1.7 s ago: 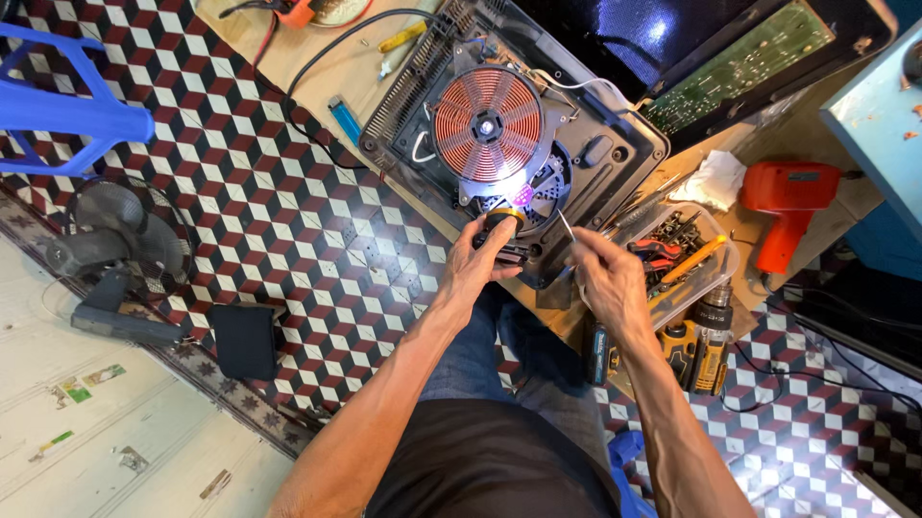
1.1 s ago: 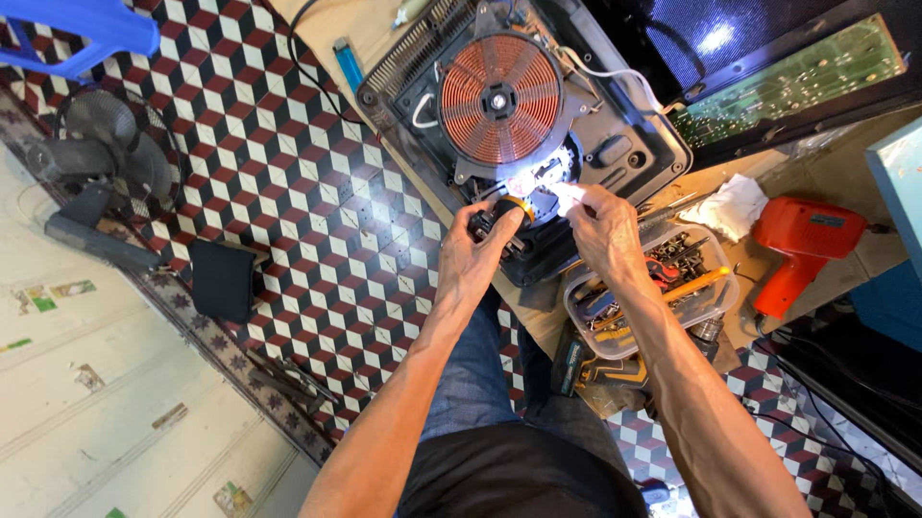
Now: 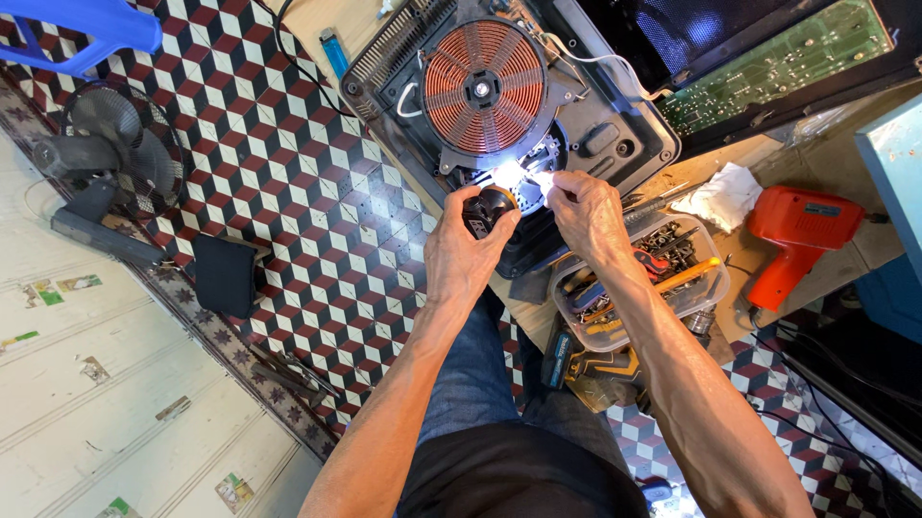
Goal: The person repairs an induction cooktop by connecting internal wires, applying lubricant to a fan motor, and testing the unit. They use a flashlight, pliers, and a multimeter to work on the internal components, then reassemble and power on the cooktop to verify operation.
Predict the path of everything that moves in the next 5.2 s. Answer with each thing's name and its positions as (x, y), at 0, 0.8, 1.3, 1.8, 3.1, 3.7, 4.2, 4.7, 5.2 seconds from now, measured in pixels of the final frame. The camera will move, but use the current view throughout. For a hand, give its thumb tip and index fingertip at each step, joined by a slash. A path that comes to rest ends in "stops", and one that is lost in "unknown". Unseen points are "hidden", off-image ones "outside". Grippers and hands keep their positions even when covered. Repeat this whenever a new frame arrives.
right hand: (553, 189)/(541, 180) (561, 192)/(553, 192) (559, 194)/(550, 186) (560, 194)/(552, 195) (564, 190)/(558, 198) (565, 188)/(556, 189) (569, 190)/(561, 189) (571, 192)/(562, 191) (569, 195)/(558, 185)

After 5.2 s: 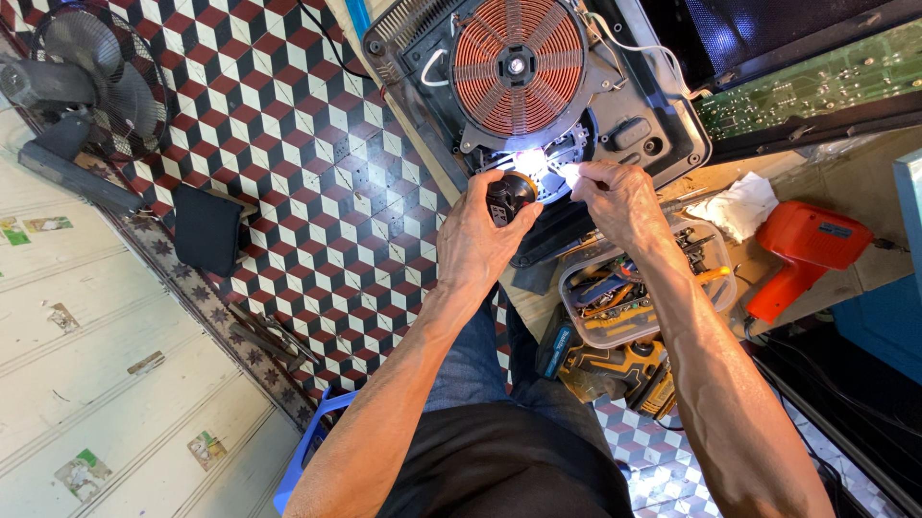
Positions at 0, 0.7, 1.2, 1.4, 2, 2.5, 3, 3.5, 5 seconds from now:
short white wire: (591, 180) (615, 148) (640, 172) stops
small purple screwdriver: hidden (537, 160) (571, 173) (565, 171) (562, 170) (566, 168) (560, 162) stops
right hand: (581, 186)/(570, 174) (618, 151)/(616, 136) (560, 164)/(559, 149) (559, 167)/(557, 153) (555, 169)/(558, 156) (564, 170)/(566, 153) (564, 156)/(569, 155) stops

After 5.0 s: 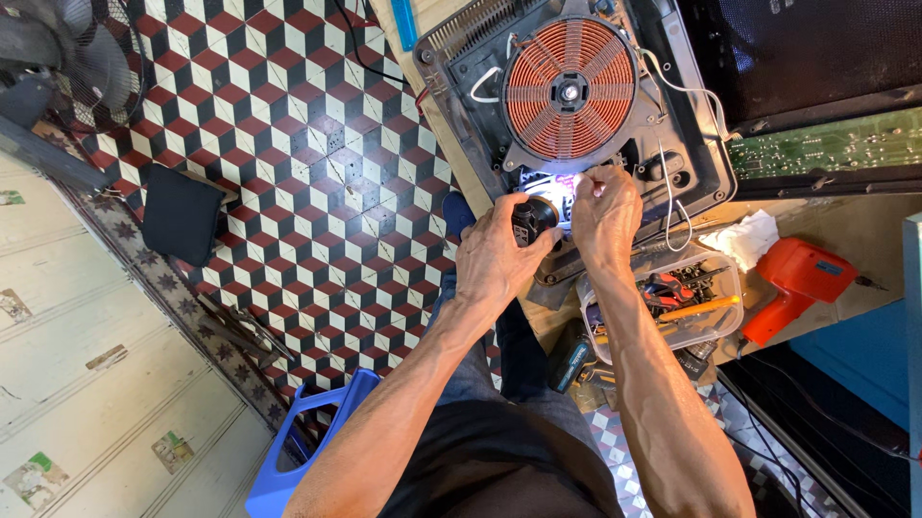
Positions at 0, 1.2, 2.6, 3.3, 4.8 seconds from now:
black headlamp with gold rim: (534, 220) (626, 205) (597, 201) (597, 201) (589, 200)
small purple screwdriver: (572, 181) (546, 170) (529, 167) (524, 165) (507, 163)
left hand: (558, 235)/(520, 197) (556, 181)/(534, 172) (528, 171)/(519, 170) (524, 171)/(516, 165) (506, 163)/(499, 153)
right hand: (586, 179)/(587, 178) (615, 221)/(630, 192) (590, 219)/(600, 189) (590, 220)/(596, 191) (583, 218)/(588, 193)

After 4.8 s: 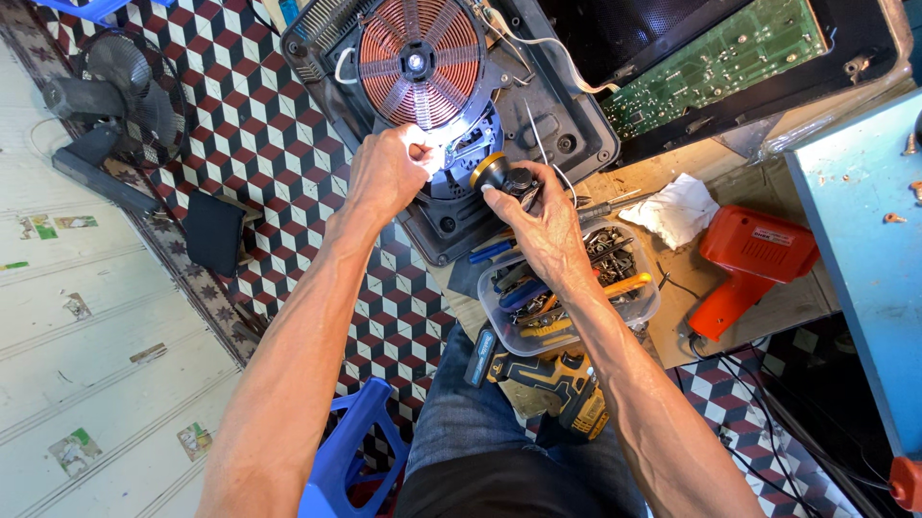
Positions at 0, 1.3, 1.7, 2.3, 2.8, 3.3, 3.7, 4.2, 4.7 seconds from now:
left hand: (431, 153)/(426, 144) (450, 170)/(444, 145) (466, 175)/(449, 151) (457, 174)/(450, 159) (453, 169)/(445, 160) (450, 164)/(440, 156) (448, 160)/(439, 153) (438, 168)/(433, 140) (424, 122)/(415, 113)
right hand: (488, 197)/(511, 175) (499, 202)/(524, 180) (502, 203)/(529, 177) stops

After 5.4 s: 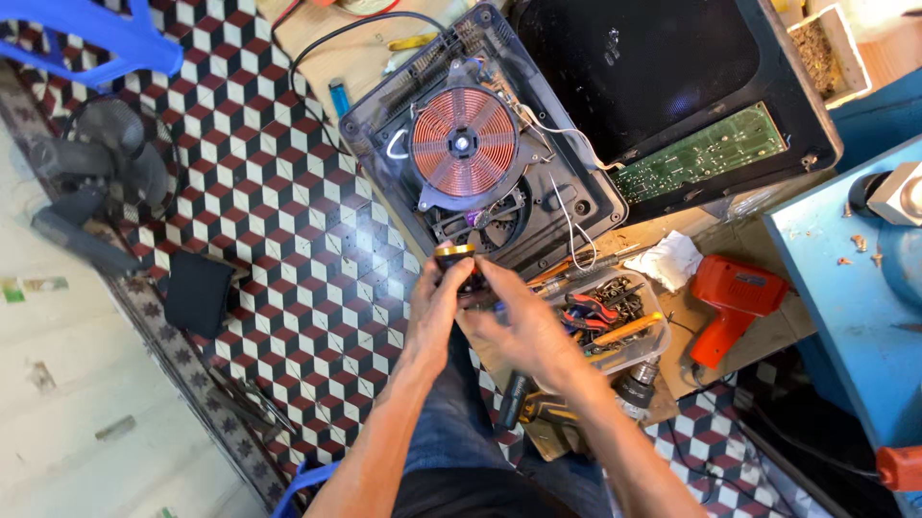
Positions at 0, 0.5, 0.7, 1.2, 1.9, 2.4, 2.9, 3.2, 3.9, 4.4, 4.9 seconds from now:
black headlamp with gold rim: (460, 269) (438, 179) (451, 153) (543, 236) (556, 225) stops
short white wire: (572, 235) (552, 213) (557, 254) (570, 276) (557, 277) (547, 277) (534, 283) (527, 279) (520, 273) (515, 267) (523, 265)
small purple screwdriver: (474, 219) (474, 219) (474, 219) (474, 219) (465, 231) (467, 226) (463, 225) stops
left hand: (464, 262)/(457, 245) (460, 204)/(452, 149) (469, 181)/(470, 120) (542, 216)/(555, 216) (477, 238)/(467, 217) (472, 230)/(469, 224) stops
right hand: (471, 321)/(479, 261) (559, 228)/(563, 225) (559, 278)/(561, 255) (568, 294)/(562, 283) (529, 294)/(519, 274) (506, 254)/(501, 242) (499, 256)/(498, 243) (492, 248)/(492, 239) (484, 244)/(486, 236) stops

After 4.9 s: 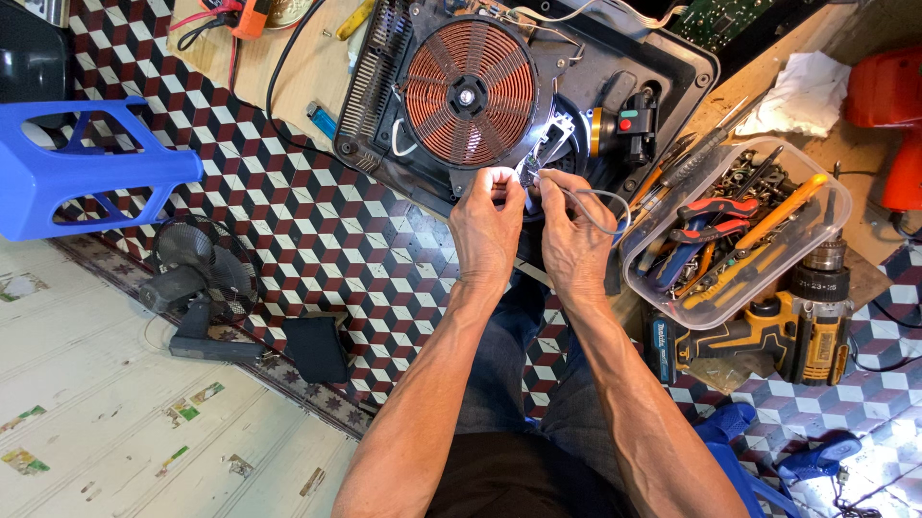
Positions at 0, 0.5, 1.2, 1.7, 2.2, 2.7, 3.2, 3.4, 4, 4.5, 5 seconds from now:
short white wire: (606, 194) (600, 203) (625, 193) (588, 200) (614, 185) (627, 179) (619, 180) (623, 183) (613, 188) (641, 234) (705, 278)
small purple screwdriver: (507, 183) (510, 182) (515, 182) (514, 181) (513, 180) (512, 180) (511, 180) (511, 180) (510, 181) (503, 182) (525, 194)
left hand: (518, 181)/(510, 178) (520, 181)/(512, 178) (524, 182)/(515, 180) (523, 180)/(514, 180) (523, 180)/(515, 180) (521, 181)/(513, 181) (522, 180)/(513, 180) (521, 180)/(513, 180) (521, 181)/(511, 180) (510, 178)/(503, 179) (568, 217)/(570, 209)
right hand: (549, 184)/(541, 174) (547, 189)/(544, 178) (559, 182)/(549, 174) (542, 184)/(543, 176) (551, 178)/(544, 169) (552, 177)/(545, 168) (552, 176)/(544, 167) (552, 181)/(543, 173) (546, 185)/(541, 175) (613, 233)/(597, 232) (696, 276)/(712, 271)

